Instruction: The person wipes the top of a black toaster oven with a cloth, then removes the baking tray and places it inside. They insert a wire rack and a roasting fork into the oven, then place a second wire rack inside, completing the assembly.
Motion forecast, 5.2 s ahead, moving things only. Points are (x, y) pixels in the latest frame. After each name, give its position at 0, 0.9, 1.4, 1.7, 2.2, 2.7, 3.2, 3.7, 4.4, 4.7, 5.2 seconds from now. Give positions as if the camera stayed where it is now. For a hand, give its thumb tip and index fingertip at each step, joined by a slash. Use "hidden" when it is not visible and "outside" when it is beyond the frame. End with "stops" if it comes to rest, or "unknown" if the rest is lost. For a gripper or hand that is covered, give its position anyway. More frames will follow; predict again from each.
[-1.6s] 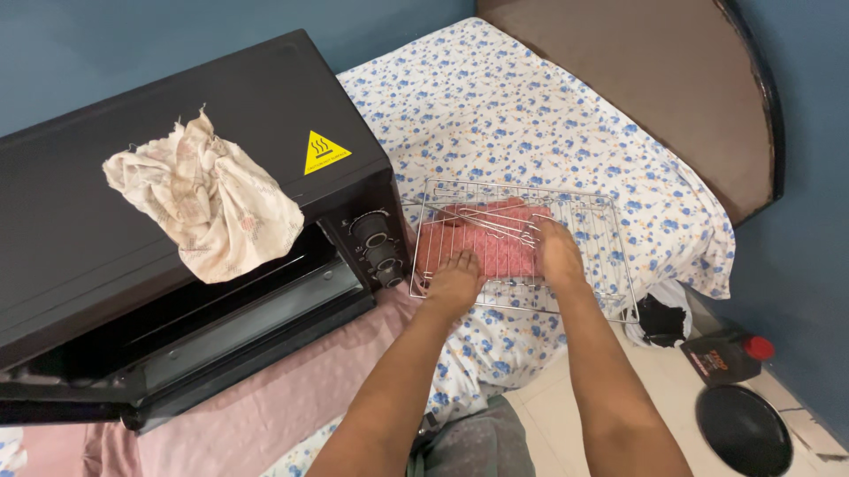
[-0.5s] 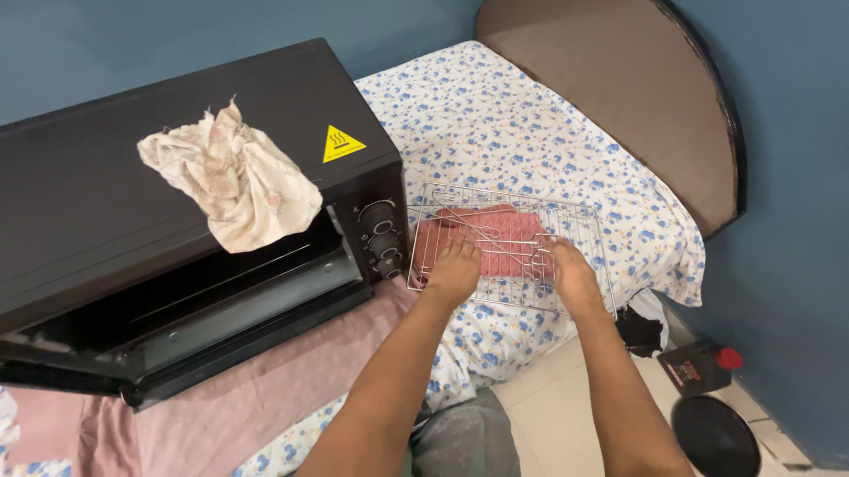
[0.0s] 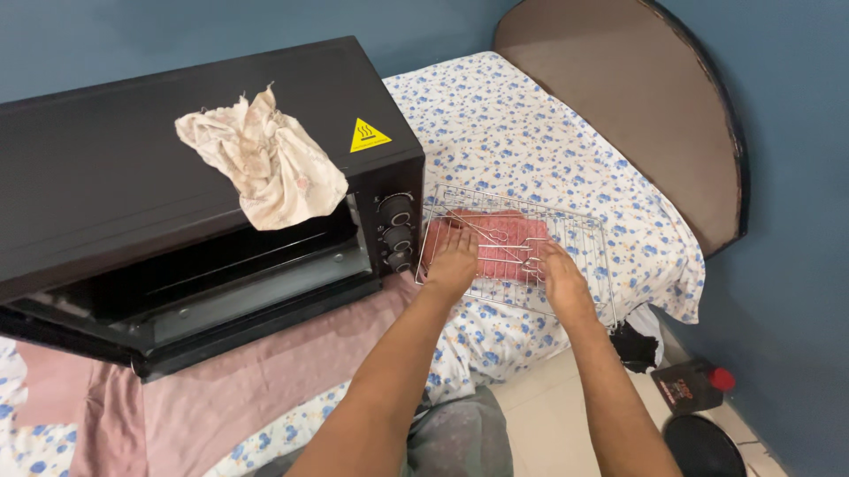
bunch of metal skewers: (504, 252) (475, 279) (473, 280) (460, 288) (399, 306) (287, 293) (249, 258) (249, 258) (260, 265) (244, 260) (214, 250)
left hand: (466, 259)/(470, 233) (444, 281)/(452, 253) (453, 295)/(445, 270) (434, 283)/(435, 268) (378, 302)/(381, 271) (270, 297)/(268, 259) (237, 266)/(244, 260) (237, 260)/(242, 257) (240, 248)/(237, 237) (256, 258)/(256, 258) (329, 286)/(315, 252)
right hand: (548, 263)/(544, 253) (497, 289)/(511, 276) (496, 297)/(503, 252) (487, 302)/(493, 259) (432, 317)/(434, 272) (334, 297)/(327, 249) (288, 256)/(298, 236) (273, 246)/(278, 212) (279, 236)/(282, 207) (279, 245)/(291, 220) (359, 294)/(363, 257)

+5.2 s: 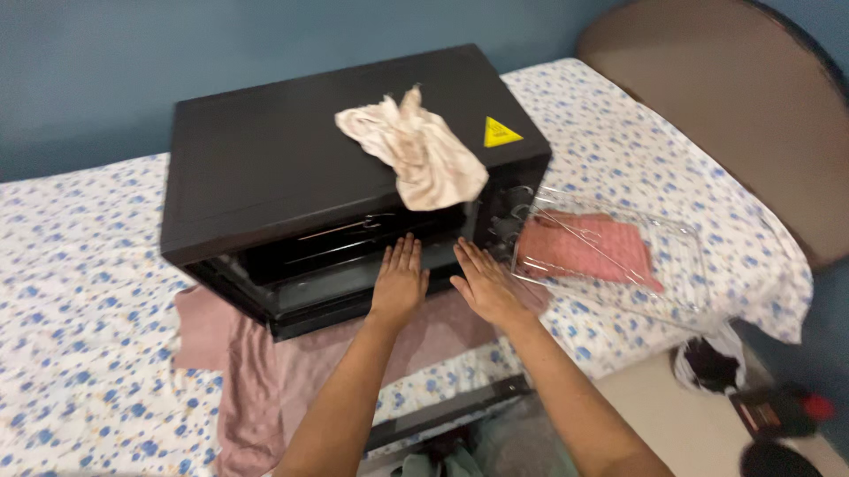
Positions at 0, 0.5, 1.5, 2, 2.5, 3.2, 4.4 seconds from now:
metal skewer with loop: hidden (586, 241) (586, 241) (583, 237) (587, 255) (595, 267) (538, 288)
left hand: (426, 271)/(414, 239) (527, 287)/(527, 259) (567, 272)/(565, 250) (569, 267)/(567, 247) (561, 270)/(575, 246) (560, 267)/(566, 246) (507, 288)/(515, 261)
right hand: (454, 280)/(458, 247) (546, 297)/(556, 267) (615, 281)/(618, 266) (613, 273)/(613, 268) (638, 284)/(635, 280) (644, 289)/(642, 280) (587, 305)/(589, 277)

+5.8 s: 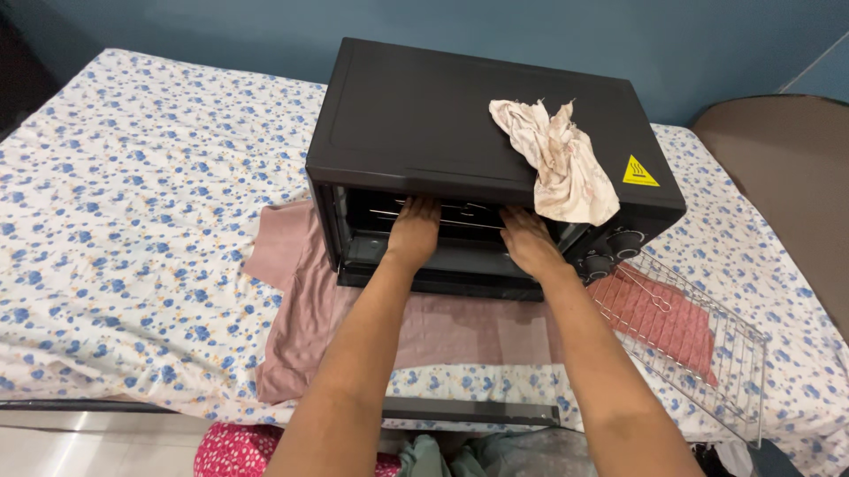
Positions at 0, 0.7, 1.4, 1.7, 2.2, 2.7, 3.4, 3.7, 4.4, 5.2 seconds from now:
metal skewer with loop: (642, 288) (642, 288) (642, 288) (642, 288) (642, 288) (642, 288) (642, 288) (644, 266) (658, 301) (669, 335)
left hand: (430, 224)/(435, 198) (425, 218)/(426, 201) (448, 227)/(449, 202) (488, 259)/(494, 234) (548, 311)/(559, 292) (594, 324)/(609, 304) (604, 312)/(615, 292) (606, 307)/(610, 289) (612, 306)/(620, 288) (612, 318)/(622, 307)
right hand: (504, 232)/(504, 210) (490, 229)/(497, 205) (502, 239)/(508, 213) (515, 273)/(519, 245) (575, 331)/(580, 299) (618, 334)/(629, 311) (646, 317)/(654, 301) (644, 309)/(646, 294) (677, 339)/(673, 324) (710, 379)/(704, 363)

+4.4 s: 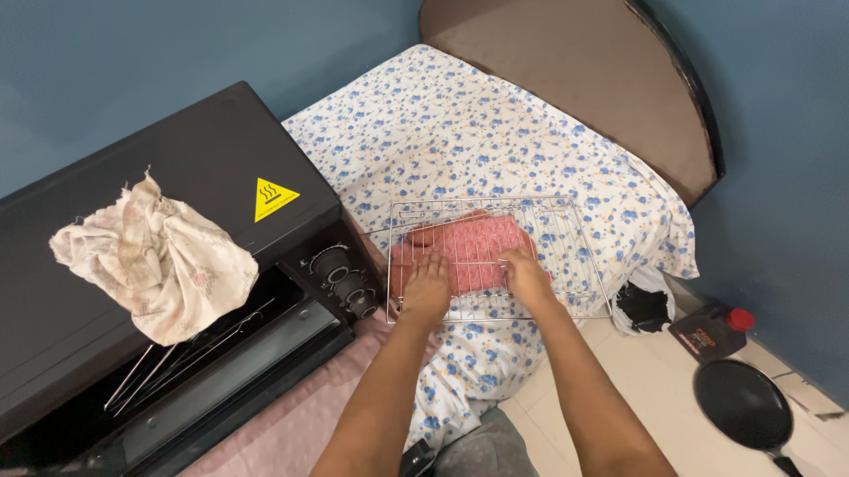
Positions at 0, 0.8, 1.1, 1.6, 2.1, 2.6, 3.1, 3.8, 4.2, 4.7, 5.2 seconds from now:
metal skewer with loop: (454, 262) (479, 288) (478, 292) (462, 297) (402, 338) (299, 387) (202, 400) (210, 347) (219, 342) (207, 343) (187, 372)
left hand: (444, 277)/(442, 254) (451, 288)/(455, 269) (450, 288)/(452, 272) (441, 306)/(442, 284) (390, 331)/(389, 301) (290, 378)/(285, 342) (202, 398)/(187, 362) (204, 345)/(195, 321) (209, 344)/(211, 336) (210, 346)/(191, 323) (269, 361)/(257, 333)
right hand: (511, 266)/(499, 257) (552, 285)/(541, 274) (544, 302)/(543, 284) (529, 296)/(525, 274) (481, 319)/(473, 292) (390, 345)/(379, 316) (299, 334)/(284, 308) (292, 284)/(286, 261) (296, 292)/(301, 274) (279, 302)/(273, 273) (322, 346)/(307, 314)

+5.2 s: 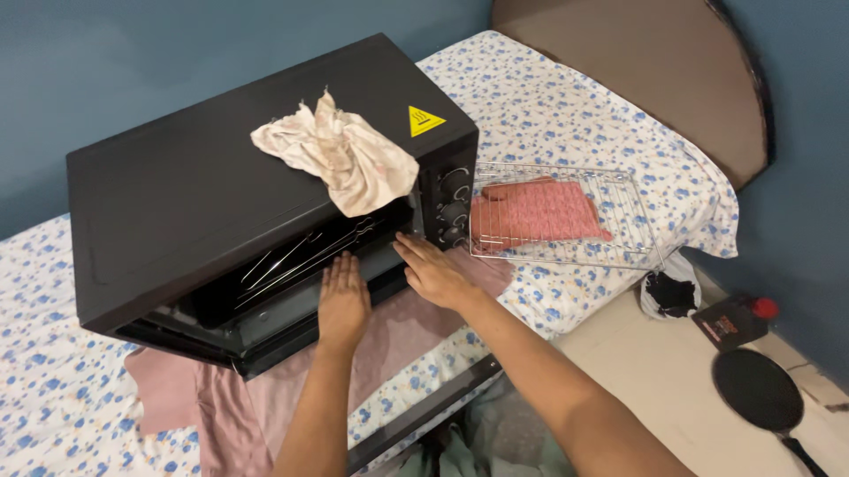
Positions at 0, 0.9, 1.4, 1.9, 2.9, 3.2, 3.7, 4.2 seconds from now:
pair of metal skewers: hidden hidden hidden (507, 201) (506, 204) (512, 212) (526, 228) (515, 223)
left hand: (361, 281)/(351, 257) (485, 268)/(484, 245) (502, 268)/(494, 237) (500, 256)/(494, 231) (495, 264)/(491, 245) (501, 256)/(497, 236) (494, 252)/(489, 233) (485, 248)/(481, 228)
right hand: (408, 272)/(397, 244) (521, 269)/(517, 243) (535, 242)/(533, 223) (529, 226)/(529, 208) (526, 216)/(525, 204) (554, 214)/(548, 208) (583, 235)/(577, 234) (551, 225)/(544, 214)

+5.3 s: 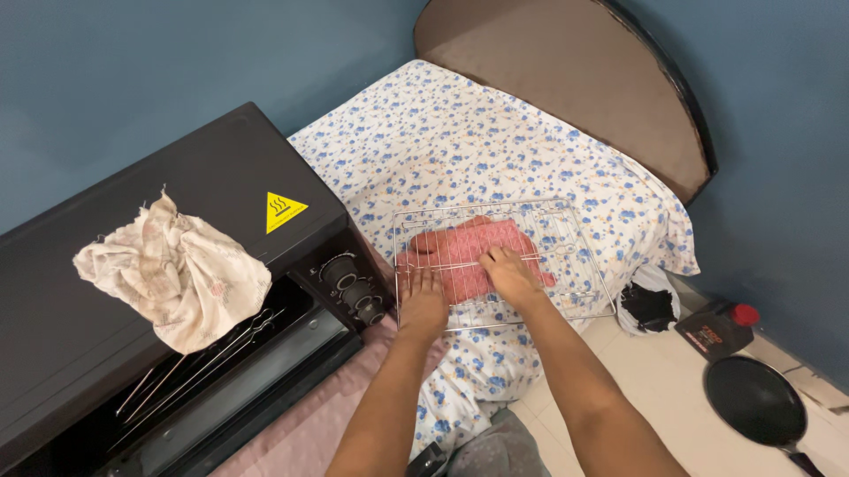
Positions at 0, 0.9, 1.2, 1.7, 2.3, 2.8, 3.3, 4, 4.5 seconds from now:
pair of metal skewers: (462, 265) (466, 283) (465, 285) (478, 286) (481, 286) (480, 295) (461, 316) (418, 332) (374, 348)
left hand: (441, 297)/(434, 270) (441, 291)/(439, 281) (438, 298)/(435, 286) (432, 293)/(430, 285) (429, 298)/(430, 290) (433, 301)/(430, 275) (414, 325)/(408, 294) (368, 344)/(360, 312) (325, 366)/(313, 332)
right hand: (493, 271)/(482, 263) (509, 287)/(497, 280) (524, 284)/(510, 276) (549, 281)/(535, 273) (532, 284)/(532, 276) (546, 283)/(536, 257) (520, 302)/(517, 274) (478, 311)/(475, 284) (438, 325)/(431, 293)

